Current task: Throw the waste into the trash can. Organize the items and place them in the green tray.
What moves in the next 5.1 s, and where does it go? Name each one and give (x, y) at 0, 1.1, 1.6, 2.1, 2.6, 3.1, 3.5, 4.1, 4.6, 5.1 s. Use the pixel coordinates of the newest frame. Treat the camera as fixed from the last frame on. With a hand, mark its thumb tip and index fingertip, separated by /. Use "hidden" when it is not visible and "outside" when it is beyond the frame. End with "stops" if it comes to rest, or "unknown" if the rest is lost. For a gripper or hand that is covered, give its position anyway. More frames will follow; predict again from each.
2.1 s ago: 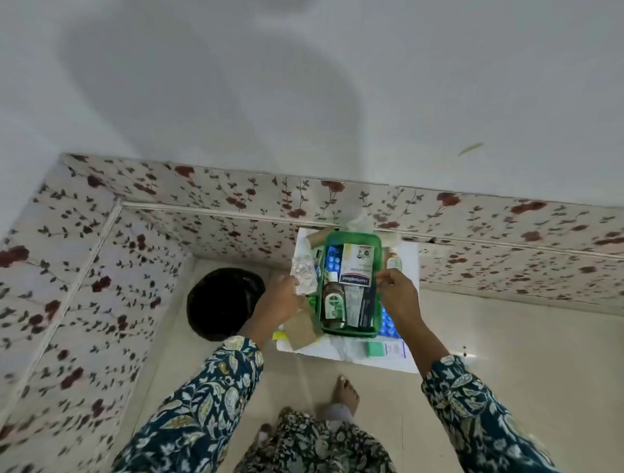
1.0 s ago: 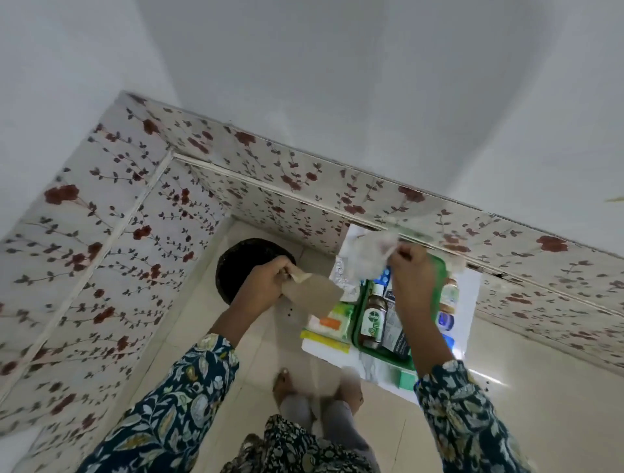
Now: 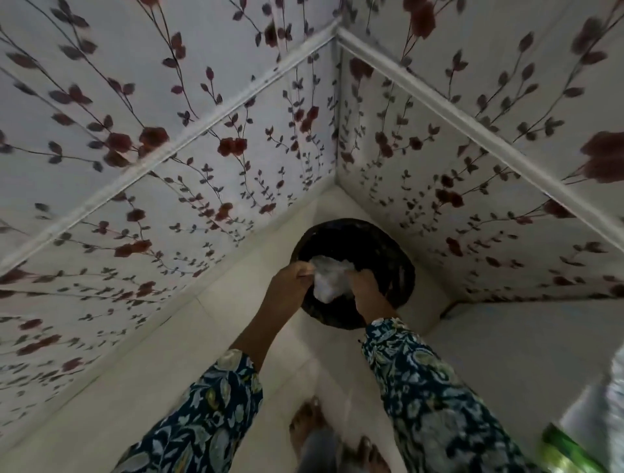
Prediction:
green and yellow cotton swab packet: (570, 454) outside outside outside outside outside outside outside outside outside
left hand: (309, 274)/(311, 269) outside/(515, 454) outside/(495, 436) outside/(509, 467) outside outside outside outside outside outside
right hand: (346, 274)/(347, 277) outside outside outside outside outside outside outside outside outside

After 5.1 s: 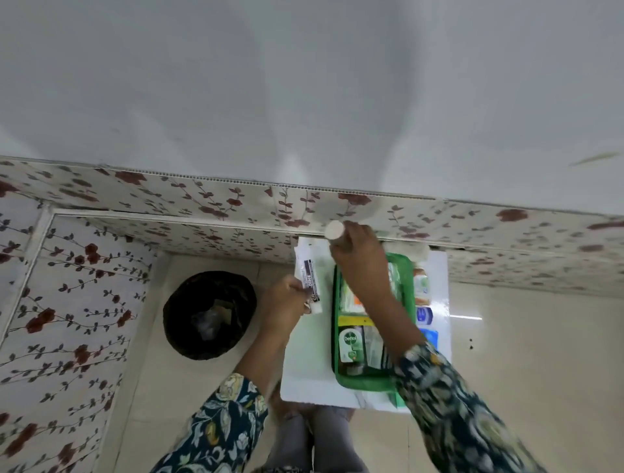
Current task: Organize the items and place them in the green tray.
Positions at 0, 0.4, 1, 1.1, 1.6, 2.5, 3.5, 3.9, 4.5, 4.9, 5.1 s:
tan bandage roll: (337, 233) (368, 307) (355, 317) stops
white ointment tube: (310, 281) (354, 333) (347, 336) (347, 336) (347, 336) hidden hidden hidden hidden hidden hidden
blue blister pack: (430, 338) (430, 338) (423, 338) (411, 333) (440, 332) (365, 344) hidden hidden (353, 346) stops
green and white medicine box: (399, 399) (399, 399) (411, 386) (424, 391) (480, 383) (388, 339) hidden hidden (388, 340) stops
small amber antiseptic bottle: (421, 286) (421, 286) (421, 286) (421, 286) (421, 286) (421, 286) (408, 275) (402, 271) (355, 288) (341, 306) (341, 306)
small blue balm jar: (423, 315) (423, 315) (423, 315) (423, 315) (423, 315) (423, 315) (419, 313) (417, 313) (381, 303) stops
white gauze roll: (408, 251) (408, 251) (408, 251) (408, 251) (408, 251) (408, 251) (408, 251) (408, 251) (408, 251) (387, 241) (380, 242)
left hand: (309, 292)/(306, 295) (344, 331)/(342, 333) (419, 341)/(419, 332) (416, 345)/(416, 335) (436, 334)/(432, 328) (350, 350)/(363, 312) (415, 281)/(408, 263) (409, 280)/(400, 255) (364, 308)/(340, 288) (343, 253)/(347, 243) (346, 248)/(352, 240)
right hand: (339, 245)/(341, 235) (376, 310)/(386, 303) (417, 392)/(415, 368) (430, 396)/(425, 374) (466, 394)/(470, 373) (388, 347)/(388, 313) (415, 307)/(418, 306) (413, 316)/(423, 311) (385, 307)/(390, 291) (401, 255)/(396, 233) (400, 253)/(391, 233)

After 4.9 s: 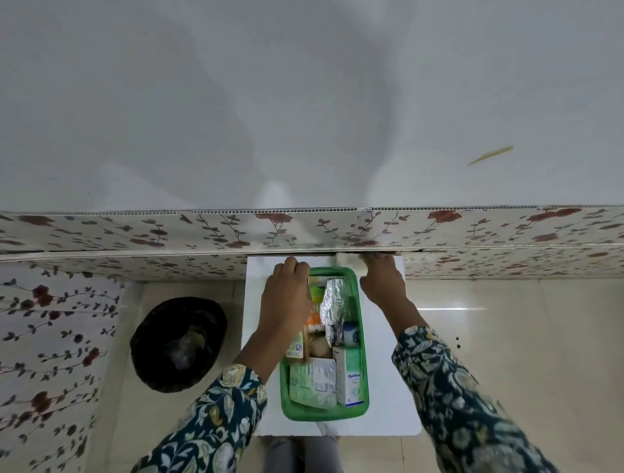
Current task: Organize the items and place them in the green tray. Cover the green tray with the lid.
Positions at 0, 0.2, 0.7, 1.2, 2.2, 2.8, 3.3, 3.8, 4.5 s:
white gauze roll: (353, 261) (348, 262) (333, 300) (320, 307) (320, 307) hidden hidden hidden hidden
yellow lid with green rim: hidden hidden hidden hidden (353, 327) (328, 338) (328, 329) stops
left hand: (298, 280)/(304, 268) (301, 275)/(310, 264) (285, 294)/(294, 277) (293, 354)/(288, 348) (291, 363)/(292, 357) (303, 368)/(299, 350) (306, 382)/(299, 367) (300, 387)/(293, 381) (307, 314)/(299, 265)
right hand: (368, 276)/(362, 251) (368, 273)/(359, 251) (339, 308)/(340, 305) (393, 364)/(382, 356) (365, 397)/(365, 360) (353, 381)/(369, 352) (358, 391)/(370, 379) (359, 388)/(367, 390) (340, 300)/(351, 265)

